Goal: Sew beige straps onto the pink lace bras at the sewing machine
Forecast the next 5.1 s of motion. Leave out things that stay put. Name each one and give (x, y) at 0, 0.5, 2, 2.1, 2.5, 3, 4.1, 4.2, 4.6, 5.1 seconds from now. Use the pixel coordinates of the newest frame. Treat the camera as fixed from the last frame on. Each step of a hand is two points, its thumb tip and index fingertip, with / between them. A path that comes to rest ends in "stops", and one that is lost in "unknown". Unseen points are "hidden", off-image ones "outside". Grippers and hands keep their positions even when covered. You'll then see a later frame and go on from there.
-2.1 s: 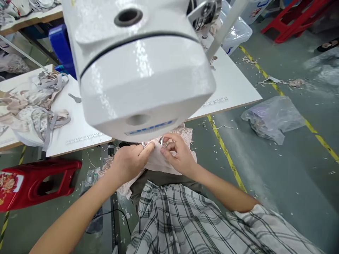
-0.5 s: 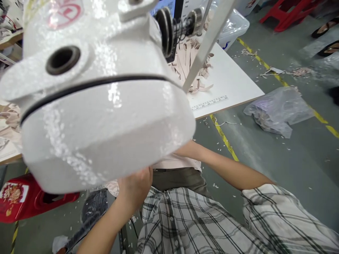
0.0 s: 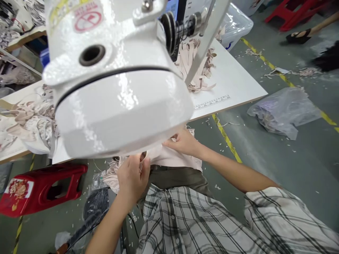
pink lace bra with beige straps: (167, 157) (179, 204) (172, 174) (176, 172) (185, 173) (183, 176) (165, 184) (164, 185) (160, 184) (163, 182)
red and yellow handled scissors: hidden hidden (192, 95) (192, 95) (185, 97) (201, 124) (178, 180) (176, 179) (166, 178) (178, 179)
left hand: (146, 159)/(143, 150) (157, 178)/(161, 181) (153, 156)/(151, 160) (153, 158)/(151, 163) (158, 164)/(156, 164) (155, 161)/(153, 159) (148, 164)/(150, 171) (148, 164)/(151, 170) (146, 164)/(150, 168) (141, 163)/(145, 164)
right hand: (160, 141)/(157, 127) (172, 201)/(185, 204) (159, 162)/(156, 160) (175, 143)/(171, 140) (189, 96)/(185, 93) (201, 130)/(196, 122) (184, 181)/(177, 169) (182, 183)/(175, 169) (171, 179)/(164, 168) (185, 176)/(177, 168)

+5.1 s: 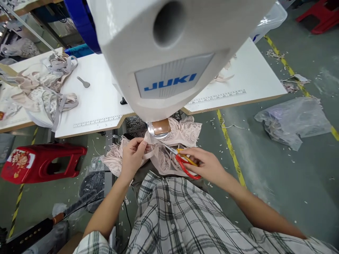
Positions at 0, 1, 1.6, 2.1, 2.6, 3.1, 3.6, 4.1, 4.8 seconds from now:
pink lace bra with beige straps: (165, 161) (178, 164) (176, 135) (176, 134) (178, 133) (173, 135) (167, 137) (165, 138) (181, 160)
red and yellow handled scissors: (182, 159) (204, 89) stops
left hand: (146, 140)/(149, 143) (171, 140)/(169, 152) (159, 130)/(158, 125) (157, 128)/(156, 125) (158, 129)/(157, 124) (153, 131)/(154, 127) (145, 130)/(148, 128) (140, 130)/(144, 127) (171, 159)/(166, 149)
right hand: (187, 160)/(180, 151) (179, 132)/(169, 137) (163, 107)/(164, 105) (163, 105)/(162, 104) unknown

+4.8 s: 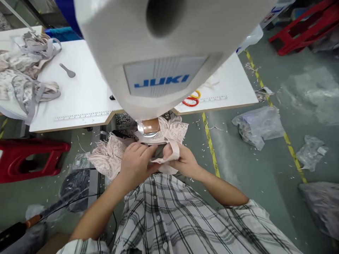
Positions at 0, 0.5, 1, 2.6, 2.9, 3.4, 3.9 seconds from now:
pink lace bra with beige straps: (167, 159) (165, 164) (153, 156) (177, 171) (172, 176) (171, 169) (174, 168)
left hand: (158, 158)/(154, 149) (155, 160)/(157, 160) (120, 137)/(119, 142) (174, 154)/(167, 155) (173, 155)/(163, 162) (167, 153)/(153, 163) (165, 157)/(164, 156)
right hand: (163, 161)/(162, 160) (167, 163)/(163, 163) (199, 163)/(201, 161) (181, 148)/(165, 150) (171, 144)/(160, 153) (181, 137)/(175, 137) (168, 147)/(162, 148)

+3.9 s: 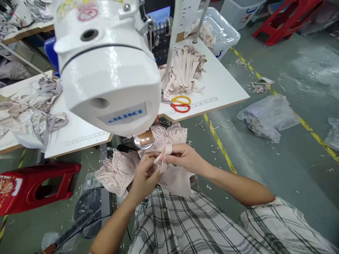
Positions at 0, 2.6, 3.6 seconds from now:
pink lace bra with beige straps: (172, 176) (157, 155) (158, 152)
left hand: (163, 166)/(163, 166) (145, 144)/(150, 137) (141, 147)/(143, 143)
right hand: (163, 157)/(159, 158) (145, 119)/(146, 119) (144, 119)/(143, 119)

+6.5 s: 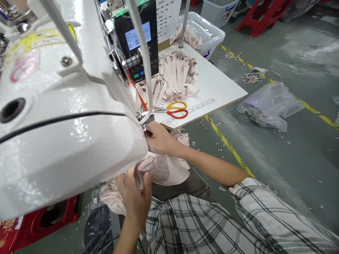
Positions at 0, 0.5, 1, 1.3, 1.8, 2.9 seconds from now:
pink lace bra with beige straps: (163, 169) (158, 172) (153, 175) (164, 180) (186, 180) (184, 186)
left hand: (146, 173)/(135, 161) (126, 167)/(132, 160) (127, 163)/(134, 158) (143, 170)/(147, 170) (162, 174)/(167, 176) (158, 232)/(163, 246)
right hand: (142, 136)/(139, 135) (147, 142)/(147, 140) (144, 161)/(148, 147) (152, 166)/(153, 155) (179, 171)/(169, 167) (195, 183)/(191, 187)

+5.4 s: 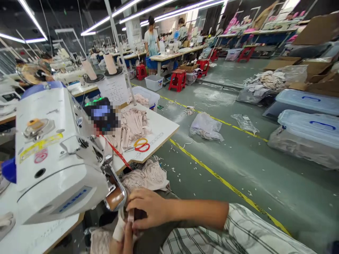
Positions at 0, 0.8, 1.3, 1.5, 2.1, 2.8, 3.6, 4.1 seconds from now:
pink lace bra with beige straps: (123, 227) (120, 235) (122, 233) (123, 232) (122, 227) (126, 222) (125, 223) (102, 221)
left hand: (132, 220)/(135, 216) (125, 227)/(127, 221) (131, 230)/(132, 223) (131, 226)/(134, 226) (131, 226)/(134, 222) (137, 222)/(139, 222) (128, 225)/(130, 222) outside/(94, 225)
right hand: (132, 228)/(128, 214) (129, 224)/(126, 226) (135, 224)/(135, 227) (135, 224)/(136, 226) (139, 215)/(139, 212) (140, 219)/(137, 216) (136, 220)/(135, 221) (122, 201)/(125, 202)

